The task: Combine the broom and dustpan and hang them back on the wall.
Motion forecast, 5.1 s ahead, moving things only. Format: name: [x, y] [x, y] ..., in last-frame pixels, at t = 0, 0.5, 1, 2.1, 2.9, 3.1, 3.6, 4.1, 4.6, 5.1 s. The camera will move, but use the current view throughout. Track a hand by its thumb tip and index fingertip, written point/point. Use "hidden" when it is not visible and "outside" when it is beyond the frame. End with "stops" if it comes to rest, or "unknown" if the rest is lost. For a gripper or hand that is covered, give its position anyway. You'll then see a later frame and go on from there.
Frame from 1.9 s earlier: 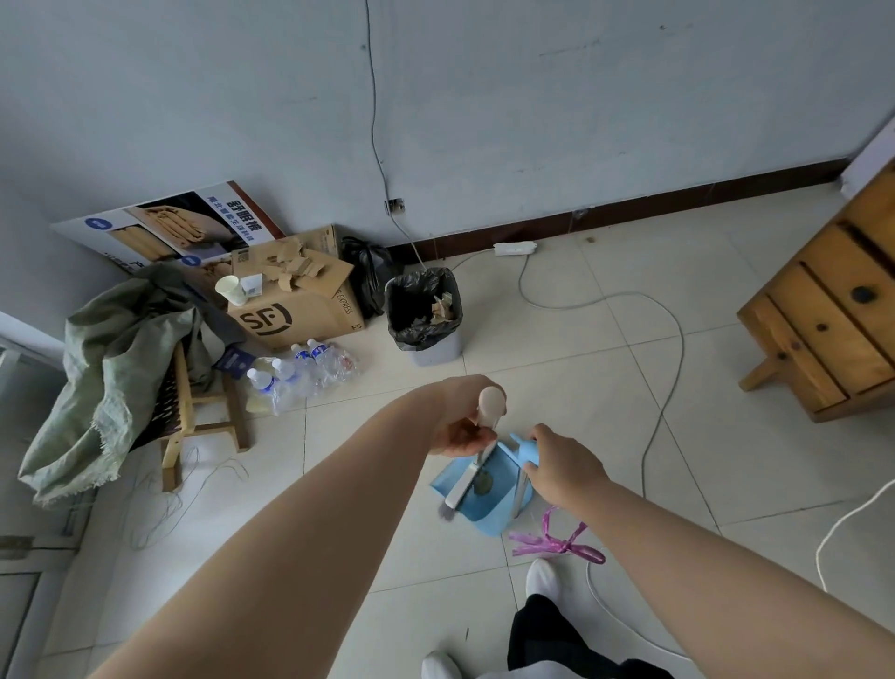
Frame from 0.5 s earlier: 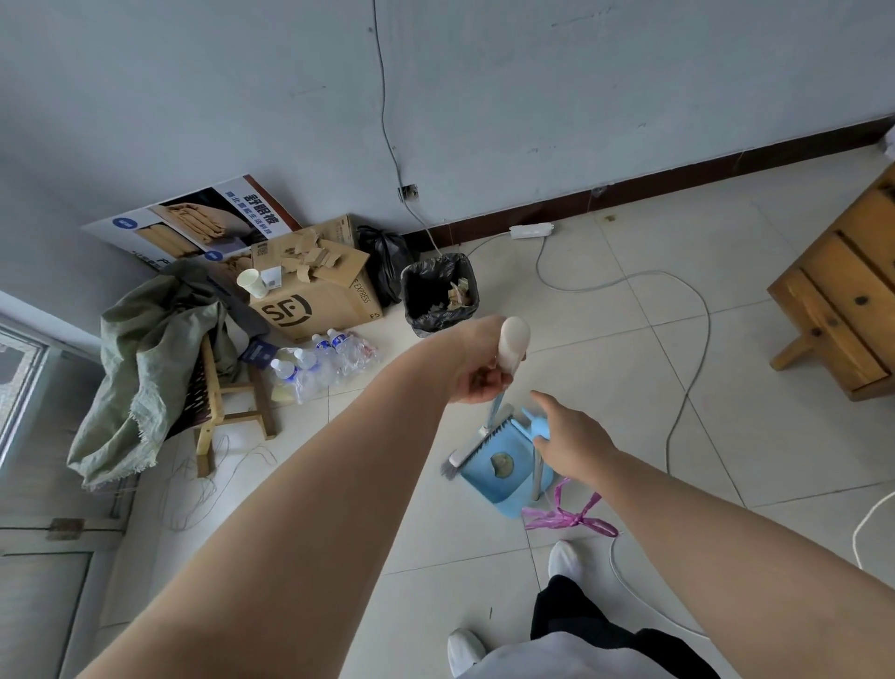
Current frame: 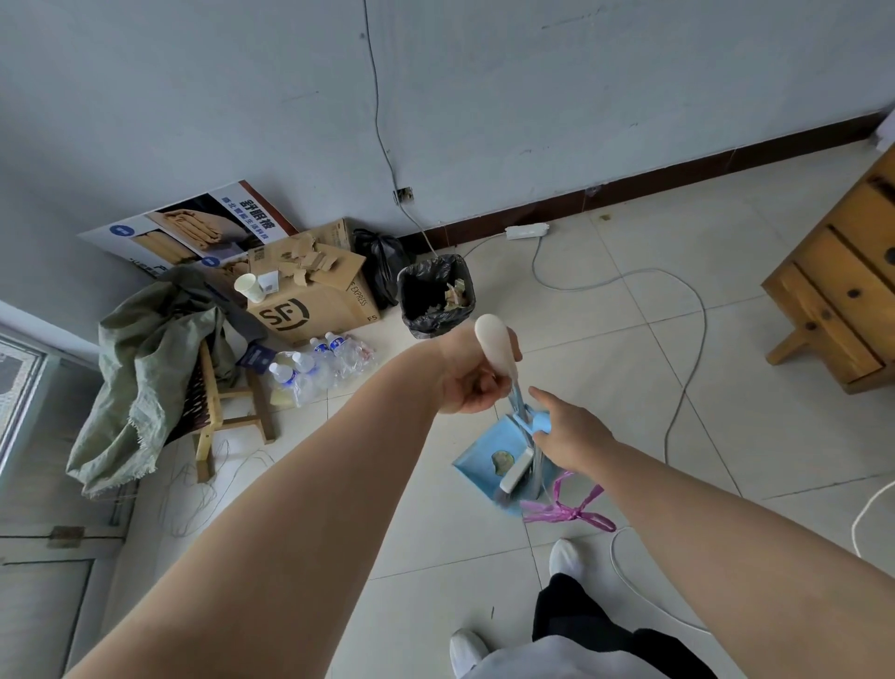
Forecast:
white broom with metal shaft: [520, 412] [525, 424] [517, 435] [530, 421] [474, 378] [448, 354] [430, 343] [499, 330] [599, 218] [650, 117]
blue long-handled dustpan: [515, 465] [526, 466] [530, 465] [530, 458] [506, 449] [482, 444] [445, 469] [463, 442] [554, 320] [590, 182]
left hand: [518, 360]/[511, 367] [521, 365]/[516, 369] [525, 363]/[533, 385] [526, 426]/[531, 399] [479, 373]/[472, 375] [458, 357]/[456, 364] [447, 337]/[429, 348] [476, 306]/[477, 318] [536, 160]/[512, 151] [618, 8]/[596, 7]
right hand: [537, 429]/[532, 381] [545, 434]/[511, 395] [540, 428]/[527, 404] [544, 433]/[549, 417] [536, 405]/[612, 319] [522, 433]/[601, 372] [442, 403]/[444, 329] [480, 336]/[477, 329] [589, 243]/[587, 234] [614, 127]/[624, 116]

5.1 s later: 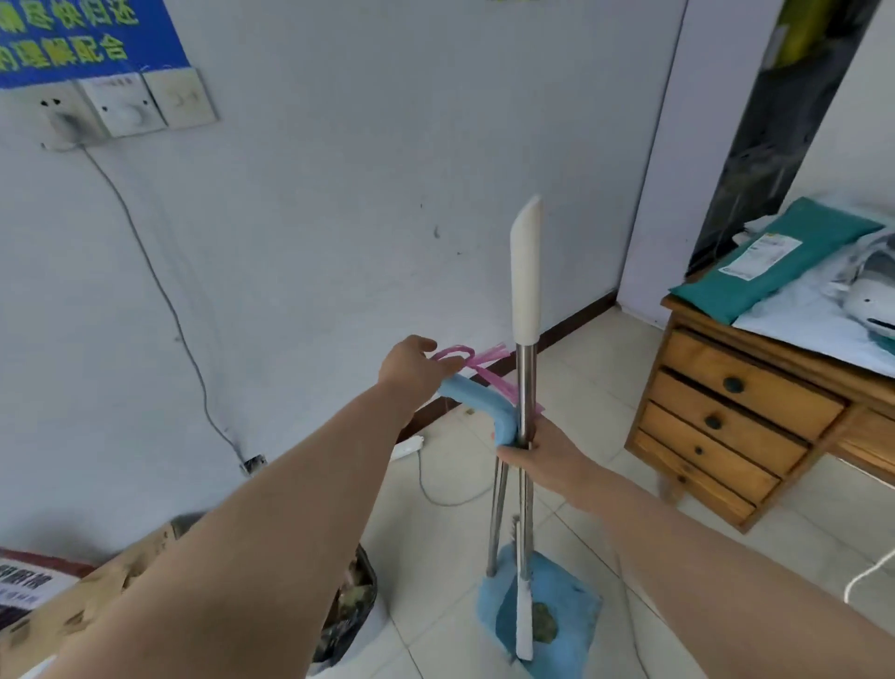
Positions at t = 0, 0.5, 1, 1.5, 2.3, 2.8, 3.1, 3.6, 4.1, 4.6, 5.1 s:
white broom with metal shaft: [526, 434] [559, 332] [584, 238] [605, 195] [660, 132] [678, 82] [676, 54] [663, 31] [660, 42] [656, 55] [655, 66]
blue long-handled dustpan: [496, 518] [519, 385] [556, 279] [565, 223] [637, 163] [654, 121] [658, 96] [649, 76] [647, 87] [645, 95] [645, 101]
left hand: [461, 354]/[435, 343] [490, 244]/[491, 244] [534, 162]/[538, 169] [566, 130]/[567, 122] [642, 74]/[644, 69] [655, 24]/[659, 18] outside outside outside outside [648, 18]/[644, 29]
right hand: [497, 453]/[499, 433] [540, 332]/[549, 323] [567, 236]/[574, 231] [590, 193]/[599, 187] [648, 130]/[656, 131] [667, 80]/[674, 78] [667, 51]/[674, 53] [654, 27]/[660, 30] [652, 39]/[657, 43] [646, 54]/[653, 54] [646, 56]/[649, 65]

